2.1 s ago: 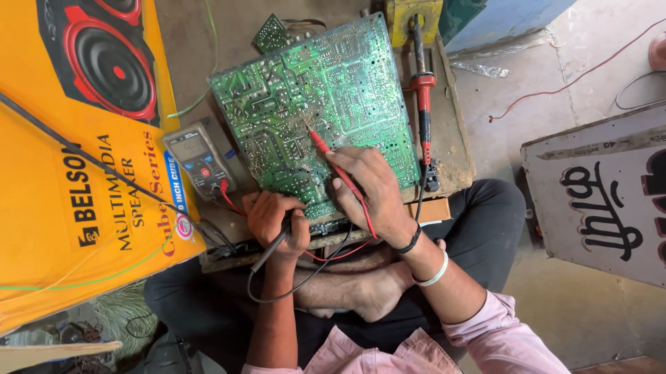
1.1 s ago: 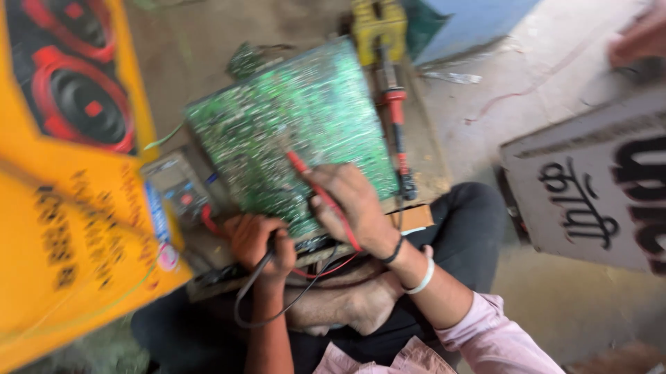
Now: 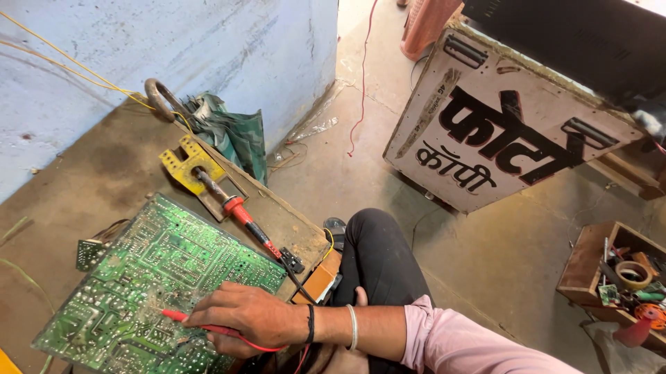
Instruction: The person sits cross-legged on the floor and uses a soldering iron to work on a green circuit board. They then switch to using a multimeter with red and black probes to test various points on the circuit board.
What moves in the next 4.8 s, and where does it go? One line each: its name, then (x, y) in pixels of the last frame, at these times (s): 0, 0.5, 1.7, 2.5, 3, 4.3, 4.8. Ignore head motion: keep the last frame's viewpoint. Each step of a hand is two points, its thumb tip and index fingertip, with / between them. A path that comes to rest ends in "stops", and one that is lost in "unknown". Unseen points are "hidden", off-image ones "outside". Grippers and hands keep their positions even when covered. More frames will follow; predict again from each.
red multimeter probe: (194, 321) (187, 335) (197, 329) (198, 325) (192, 322) (171, 332) (177, 333)
left hand: (229, 363)/(229, 363) (237, 345)/(236, 344) (240, 346)/(238, 342) (211, 364)/(211, 357) outside outside outside
right hand: (213, 343)/(192, 324) (205, 351)/(179, 336) (218, 350)/(196, 332) (220, 345)/(193, 329) (210, 336)/(185, 323) (188, 339)/(171, 323) (187, 339)/(190, 327)

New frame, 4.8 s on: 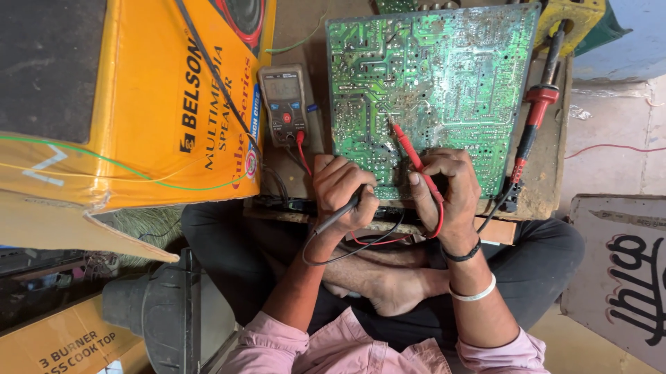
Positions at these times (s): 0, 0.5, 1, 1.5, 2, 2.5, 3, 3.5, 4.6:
red multimeter probe: (413, 156) (405, 142) (405, 140) (400, 134) (389, 136) (386, 137) (388, 138) (386, 140) (436, 150)
right hand: (411, 168)/(429, 165) (404, 173)/(414, 151) (419, 177)/(421, 141) (414, 167)/(420, 142) (396, 180)/(413, 165) (393, 179)/(412, 173) (398, 177)/(422, 170) (397, 179)/(412, 173) (441, 179)/(451, 185)

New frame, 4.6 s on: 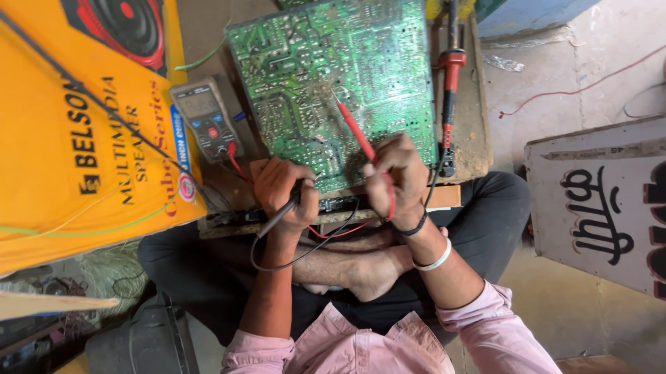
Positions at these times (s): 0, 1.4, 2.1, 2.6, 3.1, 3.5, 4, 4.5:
red multimeter probe: (358, 133) (362, 186) (369, 189) (368, 187) (385, 197) stops
right hand: (369, 161)/(379, 164) (339, 163)/(347, 156) (342, 173)/(343, 164) (342, 170)/(343, 161) (356, 181)/(356, 174) stops

